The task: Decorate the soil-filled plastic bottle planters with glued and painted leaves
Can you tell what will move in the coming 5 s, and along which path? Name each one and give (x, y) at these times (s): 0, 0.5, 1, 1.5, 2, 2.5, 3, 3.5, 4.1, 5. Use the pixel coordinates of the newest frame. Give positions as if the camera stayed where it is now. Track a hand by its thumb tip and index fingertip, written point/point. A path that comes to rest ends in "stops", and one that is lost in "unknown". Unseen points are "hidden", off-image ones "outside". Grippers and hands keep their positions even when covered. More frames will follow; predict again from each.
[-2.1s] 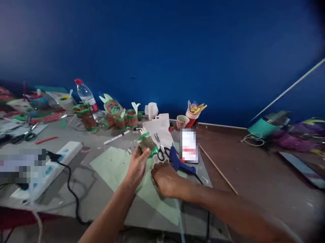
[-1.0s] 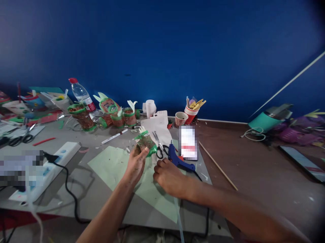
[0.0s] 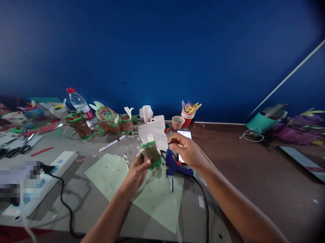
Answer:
thin pale paper leaf strip: hidden hidden (163, 151) (160, 151) (158, 150) (158, 150) (157, 150) (154, 148) (152, 148) (148, 152)
left hand: (151, 161)/(153, 152) (151, 161)/(153, 153) (154, 163)/(156, 151) (156, 164)/(155, 157) (156, 164)/(155, 153) (157, 164)/(155, 153) (156, 164)/(154, 153) (153, 161)/(151, 152) stops
right hand: (171, 145)/(169, 144) (173, 145)/(172, 143) (167, 150)/(165, 148) (163, 151)/(166, 145) (161, 153)/(165, 148) (161, 153)/(164, 148) (160, 153)/(164, 149) (164, 153)/(156, 150) (160, 156)/(155, 152) (156, 167)/(144, 159)

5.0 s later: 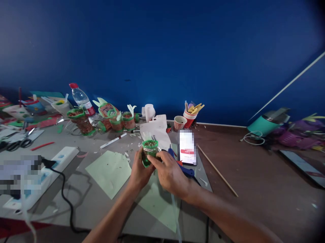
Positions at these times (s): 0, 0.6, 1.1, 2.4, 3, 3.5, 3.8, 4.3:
small green-rimmed bottle planter: (150, 151) (148, 150) (150, 151) (150, 151) (147, 148) (151, 148) (150, 150) (175, 173)
left hand: (156, 160)/(150, 148) (154, 156)/(150, 147) (152, 157)/(152, 147) (156, 156)/(152, 149) (147, 154)/(144, 142) (148, 156)/(147, 144) (154, 162)/(151, 146) (157, 212)/(158, 163)
right hand: (158, 165)/(146, 157) (163, 156)/(156, 149) (163, 155)/(155, 147) (159, 160)/(154, 148) (162, 153)/(160, 146) (158, 157)/(154, 151) (160, 156)/(157, 149) (145, 160)/(142, 158)

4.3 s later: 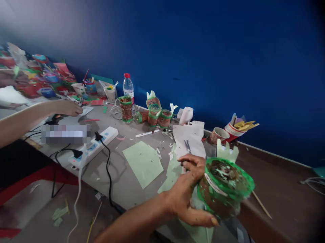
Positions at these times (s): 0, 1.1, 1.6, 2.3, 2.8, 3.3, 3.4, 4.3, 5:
small green-rimmed bottle planter: (223, 189) (187, 152) (192, 150) (193, 152) (194, 153) (196, 155) (197, 155) (198, 154) (195, 154)
small pale paper leaf strip: hidden hidden (212, 159) (213, 161) (214, 163) (207, 163) (207, 163) (203, 164) (201, 164)
left hand: (219, 228)/(216, 172) (190, 168)/(182, 150) (192, 158)/(188, 151) (194, 159)/(190, 150) (197, 161)/(190, 152) (200, 167)/(193, 153) (200, 167)/(194, 153) (205, 169)/(197, 154) (200, 163)/(193, 154)
right hand: (184, 162)/(180, 159) (193, 144)/(192, 144) (218, 165)/(207, 155) (217, 159)/(215, 157) (218, 162)/(215, 159) (212, 164)/(210, 162) (211, 164)/(210, 161) (208, 165)/(206, 163) (205, 166)/(202, 163)

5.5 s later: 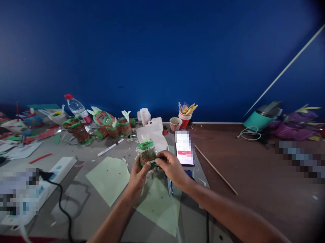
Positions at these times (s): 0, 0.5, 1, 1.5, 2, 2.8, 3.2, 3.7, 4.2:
small green-rimmed bottle planter: (148, 154) (131, 150) (134, 151) (139, 152) (144, 152) (136, 149) (138, 150) (144, 151) (143, 151)
blue hot glue gun: (187, 173) (187, 173) (187, 173) (187, 173) (187, 173) (187, 173) (187, 173) (171, 166) (185, 145)
small pale paper leaf strip: (153, 161) (136, 153) (140, 155) (145, 156) (149, 158) hidden hidden hidden hidden
left hand: (150, 160)/(148, 153) (132, 154)/(133, 150) (136, 155)/(137, 150) (141, 157)/(141, 151) (146, 159)/(145, 151) (139, 157)/(140, 151) (142, 159)/(142, 153) (148, 162)/(148, 153) (148, 161)/(148, 153)
right hand: (155, 160)/(156, 160) (169, 154)/(168, 151) (180, 173)/(173, 159) (166, 162)/(161, 156) (154, 156)/(153, 159) (157, 180)/(155, 182) (174, 170)/(172, 165) (180, 175)/(175, 165) (188, 158)/(181, 152)

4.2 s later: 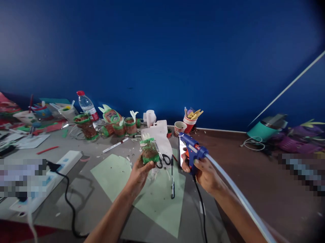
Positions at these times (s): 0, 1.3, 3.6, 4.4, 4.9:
blue hot glue gun: (192, 147) (176, 159) stops
right hand: (195, 160)/(187, 154) (171, 169)/(170, 168) (171, 170)/(170, 165) (172, 169)/(173, 171) (172, 167)/(174, 169)

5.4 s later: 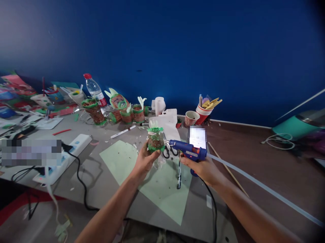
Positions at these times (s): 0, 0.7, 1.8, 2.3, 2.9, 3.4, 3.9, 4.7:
blue hot glue gun: (189, 150) (189, 151) (186, 155) stops
right hand: (180, 158)/(180, 155) (181, 157)/(180, 156) (178, 160)/(177, 159) (177, 162)/(177, 161) (179, 160)/(181, 167) (180, 158)/(183, 166) (179, 159)/(180, 157) (179, 160)/(178, 161)

